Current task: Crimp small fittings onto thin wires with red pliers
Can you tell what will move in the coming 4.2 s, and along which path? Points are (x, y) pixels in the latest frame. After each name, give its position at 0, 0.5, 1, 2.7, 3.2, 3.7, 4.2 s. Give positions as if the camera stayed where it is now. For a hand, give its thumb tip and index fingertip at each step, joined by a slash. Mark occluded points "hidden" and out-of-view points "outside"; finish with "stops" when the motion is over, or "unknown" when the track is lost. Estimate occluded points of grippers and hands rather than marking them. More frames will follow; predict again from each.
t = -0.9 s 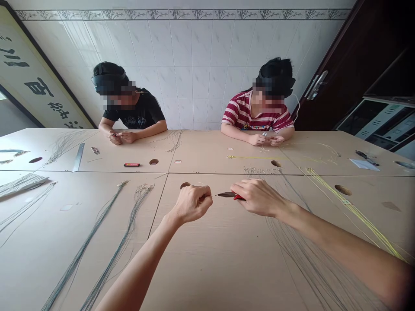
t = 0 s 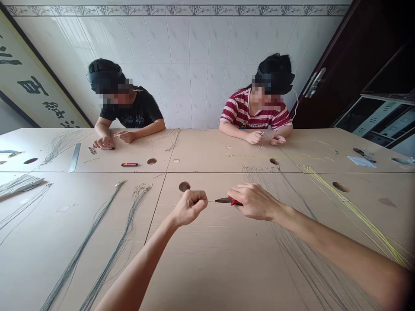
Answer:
red-handled pliers: (232, 201) (232, 195) (223, 188) (250, 180) (237, 188) (237, 191) (235, 191)
thin gray wire with small fitting: (210, 201) (205, 193) (205, 185) (222, 175) (158, 209) stops
left hand: (203, 204)/(199, 209) (198, 196)/(195, 202) (199, 188)/(195, 196) (141, 169)/(139, 163) (221, 191)/(223, 192) (220, 190)/(222, 197) (219, 190)/(220, 198)
right hand: (238, 200)/(238, 205) (231, 196)/(229, 198) (211, 183)/(212, 192) (239, 178)/(243, 186) (225, 188)/(228, 197) (223, 190)/(226, 198) (223, 191)/(226, 199)

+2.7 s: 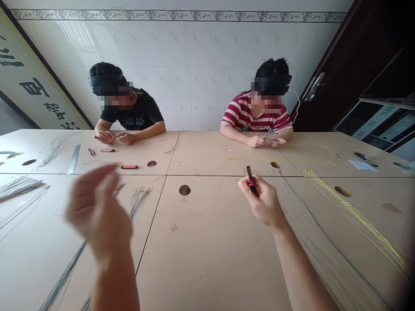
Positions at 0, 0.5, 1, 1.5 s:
red-handled pliers: (253, 185) (240, 194) (239, 196) (238, 197)
thin gray wire with small fitting: (224, 180) (159, 215) stops
left hand: (142, 173)/(140, 167) (224, 196)/(225, 197) (222, 195)/(224, 203) (221, 195)/(222, 204)
right hand: (242, 183)/(246, 191) (227, 194)/(231, 202) (226, 196)/(229, 203) (225, 197)/(228, 205)

